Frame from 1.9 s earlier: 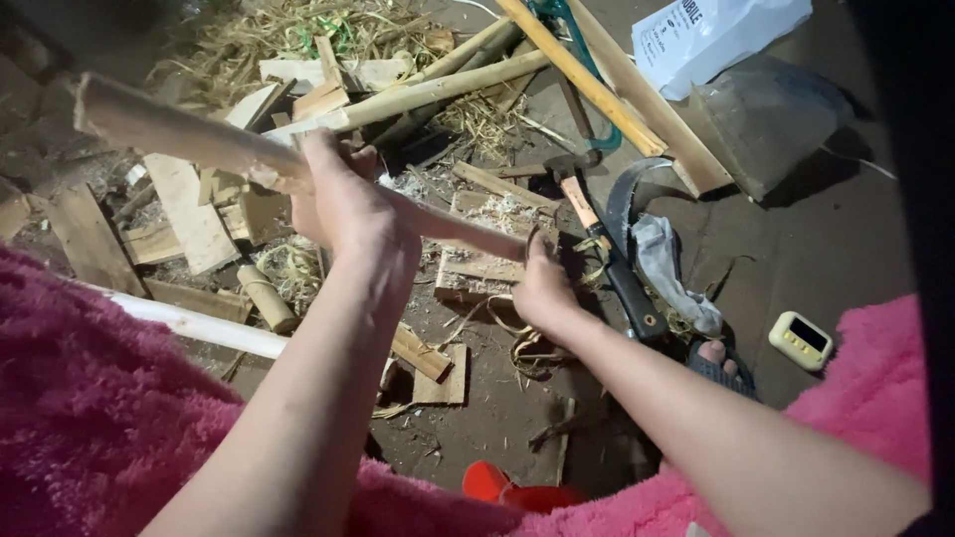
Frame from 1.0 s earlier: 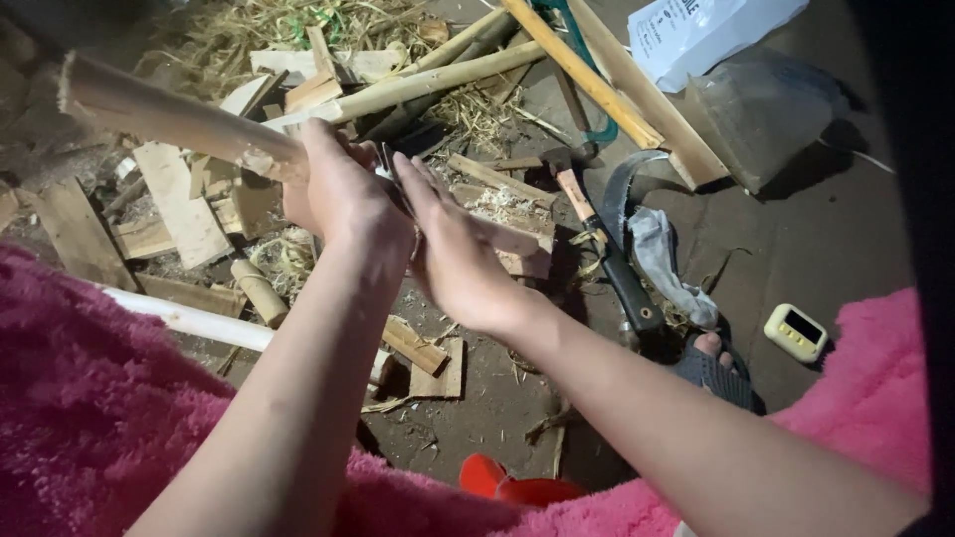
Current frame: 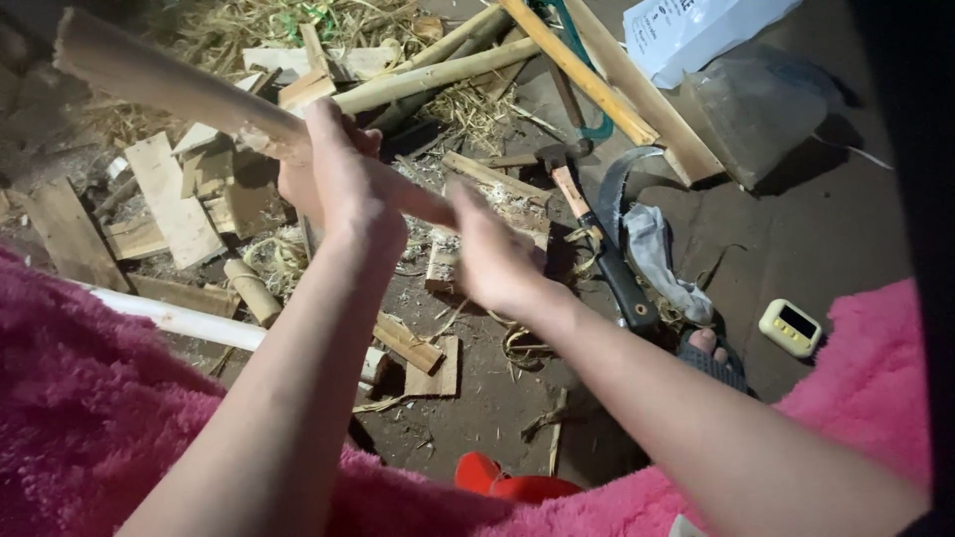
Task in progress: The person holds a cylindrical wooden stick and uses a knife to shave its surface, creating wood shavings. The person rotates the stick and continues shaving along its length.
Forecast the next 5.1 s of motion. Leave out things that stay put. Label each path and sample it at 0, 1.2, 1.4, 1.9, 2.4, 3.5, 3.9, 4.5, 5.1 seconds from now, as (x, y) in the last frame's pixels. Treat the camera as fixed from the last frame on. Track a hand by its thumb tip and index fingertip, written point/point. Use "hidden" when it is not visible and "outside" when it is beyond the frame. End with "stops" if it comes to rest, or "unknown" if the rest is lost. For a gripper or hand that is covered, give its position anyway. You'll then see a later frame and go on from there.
peeled wooden stick: (303, 145) (306, 130) (306, 132) (309, 134) (309, 124) (319, 126) (309, 119) (311, 141) (312, 148)
reddish-brown sandpaper piece: (454, 204) (452, 200) (399, 167) (400, 168) (481, 220) (516, 237) (410, 165) (440, 196) (485, 231)
left hand: (321, 104)/(331, 134) (331, 97)/(337, 114) (328, 99)/(338, 112) (328, 111)/(337, 117) (339, 99)/(356, 113) (349, 103)/(360, 119) (346, 97)/(350, 106) (351, 111)/(341, 126) (350, 123)/(343, 140)
right hand: (470, 196)/(453, 192) (465, 229)/(455, 185) (448, 224)/(423, 143) (448, 240)/(422, 154) (487, 253)/(475, 207) (517, 238)/(502, 237) (453, 193)/(428, 142) (446, 168)/(454, 201) (485, 218)/(476, 253)

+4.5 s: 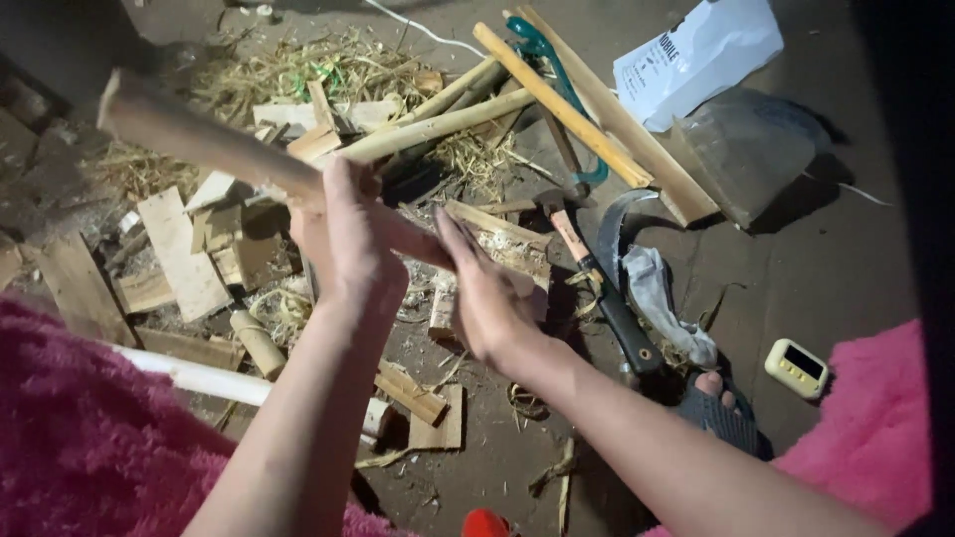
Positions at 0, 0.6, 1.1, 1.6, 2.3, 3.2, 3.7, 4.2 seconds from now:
reddish-brown sandpaper piece: (443, 234) (488, 265) (432, 239) (418, 208) (410, 205) (492, 258) (521, 265) (487, 258)
left hand: (357, 163)/(348, 175) (357, 173)/(350, 189) (349, 172)/(338, 189) (370, 152)/(369, 167) (355, 160)/(346, 174) (372, 150)/(364, 173) (369, 154)/(361, 176) (355, 160)/(346, 179)
right hand: (448, 210)/(457, 237) (487, 253)/(480, 285) (468, 263)/(440, 218) (452, 258)/(430, 191) (468, 248)/(433, 198) (495, 295)/(480, 242) (516, 260)/(515, 254) (485, 244)/(475, 218)

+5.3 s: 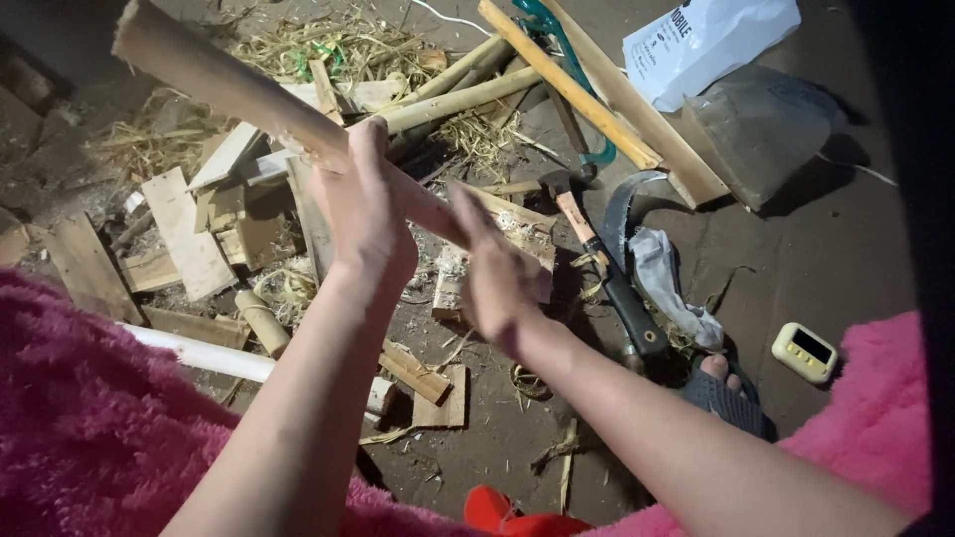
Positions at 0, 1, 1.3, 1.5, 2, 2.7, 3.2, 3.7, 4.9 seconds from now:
peeled wooden stick: (333, 145) (318, 165) (319, 178) (317, 164) (323, 151) (329, 150) (328, 157) (322, 178) (330, 163)
reddish-brown sandpaper piece: (457, 215) (399, 180) (528, 247) (449, 214) (499, 241) (462, 211) (524, 244) (518, 243) (525, 246)
left hand: (374, 125)/(370, 145) (317, 127)/(342, 170) (319, 118)/(344, 168) (312, 114)/(340, 153) (357, 122)/(365, 158) (361, 122)/(364, 151) (355, 131)/(354, 159) (349, 140)/(347, 173) (359, 132)/(360, 152)
right hand: (476, 221)/(454, 167) (413, 208)/(403, 158) (516, 278)/(522, 225) (454, 197)/(436, 193) (502, 242)/(499, 223) (486, 251)/(468, 191) (511, 279)/(509, 231) (505, 246)/(512, 218) (514, 245)/(512, 239)

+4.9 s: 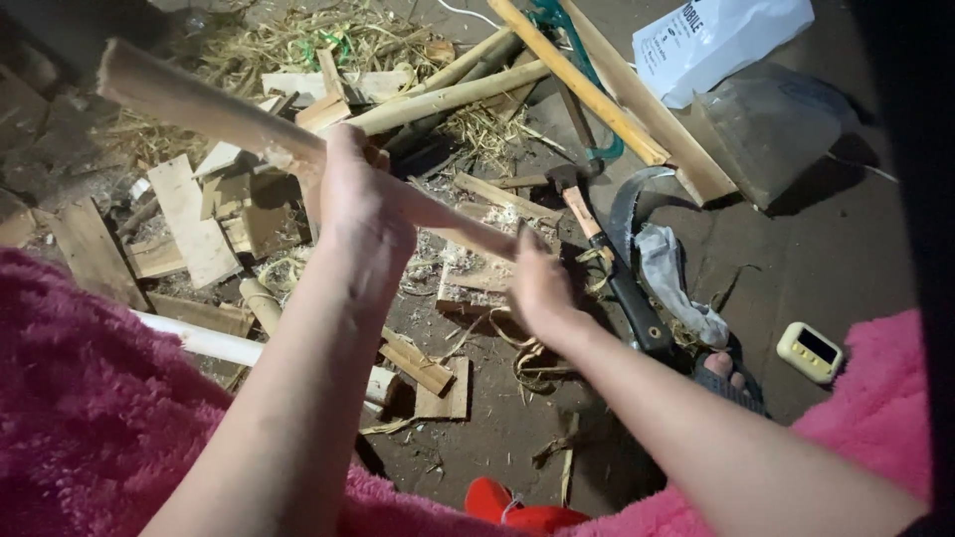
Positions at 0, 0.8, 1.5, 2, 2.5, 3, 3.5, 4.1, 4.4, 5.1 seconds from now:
peeled wooden stick: (325, 161) (325, 138) (332, 149) (332, 159) (328, 166) (326, 164) (339, 143) (321, 208) (330, 192) (367, 187)
reddish-brown sandpaper piece: (522, 245) (487, 229) (471, 219) (519, 243) (524, 246) (470, 218) (439, 187) (562, 258) (569, 255) (595, 240)
left hand: (354, 129)/(355, 150) (367, 111)/(360, 140) (367, 110)/(370, 146) (336, 114)/(354, 159) (376, 134)/(378, 152) (366, 138)/(370, 162) (396, 128)/(385, 141) (349, 171)/(355, 194) (374, 156)/(366, 182) (415, 147)/(399, 162)
right hand: (511, 243)/(508, 237) (481, 259)/(480, 242) (473, 207)/(458, 224) (514, 260)/(514, 230) (510, 272)/(515, 244) (483, 236)/(468, 208) (459, 195)/(431, 204) (555, 254)/(561, 277) (556, 249)/(571, 259) (576, 240)/(593, 238)

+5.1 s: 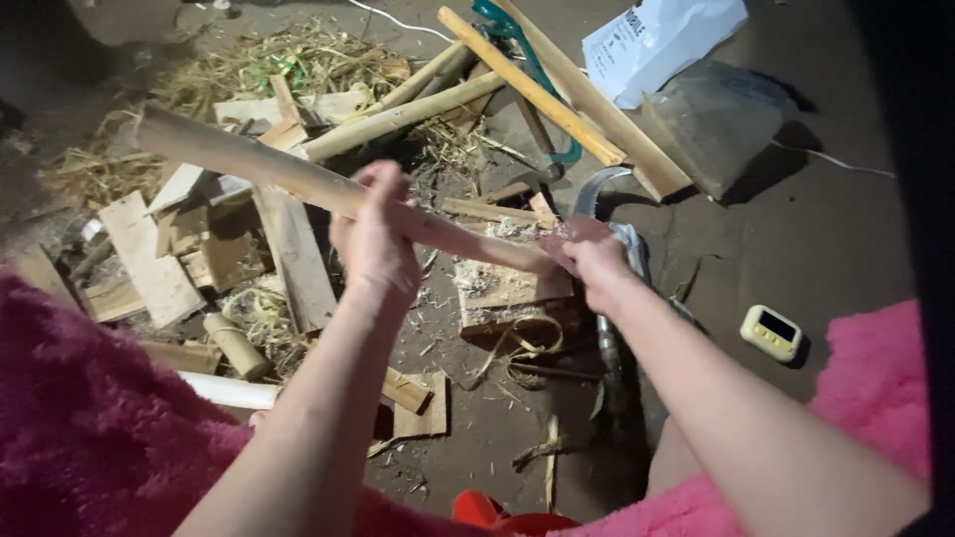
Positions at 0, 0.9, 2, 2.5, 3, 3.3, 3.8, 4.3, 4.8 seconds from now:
peeled wooden stick: (348, 198) (356, 173) (357, 159) (355, 166) (350, 165) (354, 164) (346, 177) stops
reddish-brown sandpaper piece: (575, 243) (524, 251) (525, 250) (522, 252) (484, 235) (506, 242) (501, 246) (509, 249) (512, 250)
left hand: (393, 158)/(378, 173) (385, 129)/(383, 155) (396, 123)/(408, 141) (391, 121)/(391, 146) (382, 124)/(382, 151) (389, 122)/(392, 149) (365, 132)/(362, 161) (375, 126)/(369, 154) (365, 128)/(359, 155)
right hand: (557, 244)/(573, 242) (525, 281)/(515, 235) (525, 252)/(508, 242) (534, 289)/(518, 220) (494, 235)/(484, 194) (502, 217)/(505, 244) (481, 219)/(490, 243) (501, 227)/(513, 256) (512, 243)/(509, 224)

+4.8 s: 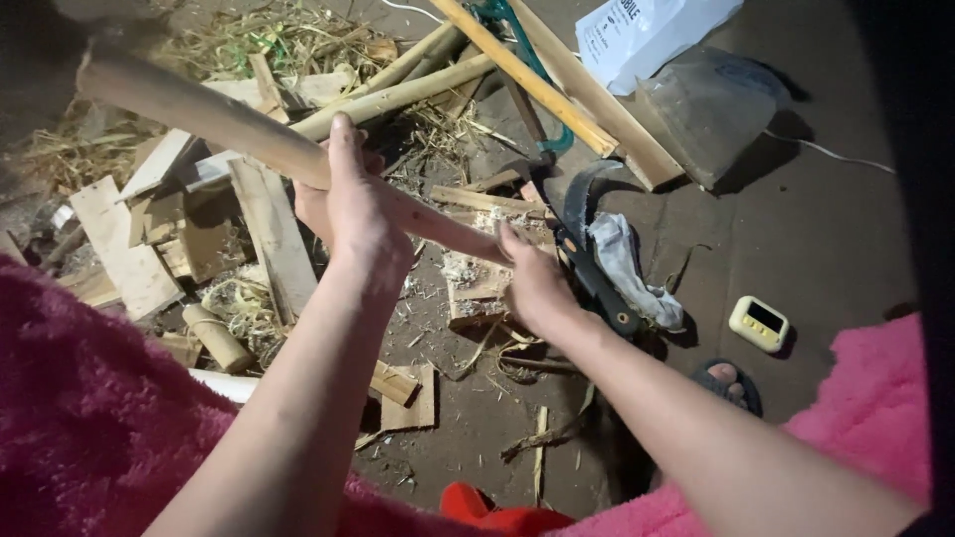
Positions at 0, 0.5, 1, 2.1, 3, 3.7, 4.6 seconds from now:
peeled wooden stick: (318, 166) (322, 159) (324, 149) (320, 149) (326, 174) (323, 185) (324, 170)
reddish-brown sandpaper piece: (501, 243) (495, 242) (479, 232) (480, 228) (476, 235) (525, 251) (419, 204)
left hand: (342, 114)/(337, 143) (356, 114)/(354, 141) (372, 111)/(375, 131) (359, 116)/(362, 135) (361, 149)/(329, 125) (362, 153)/(323, 125) (372, 153)/(344, 125)
right hand: (501, 237)/(498, 215) (488, 219)/(507, 225) (488, 231)/(465, 212) (483, 237)/(464, 221) (470, 227)/(468, 213) (514, 277)/(509, 228) (454, 264)/(432, 176)

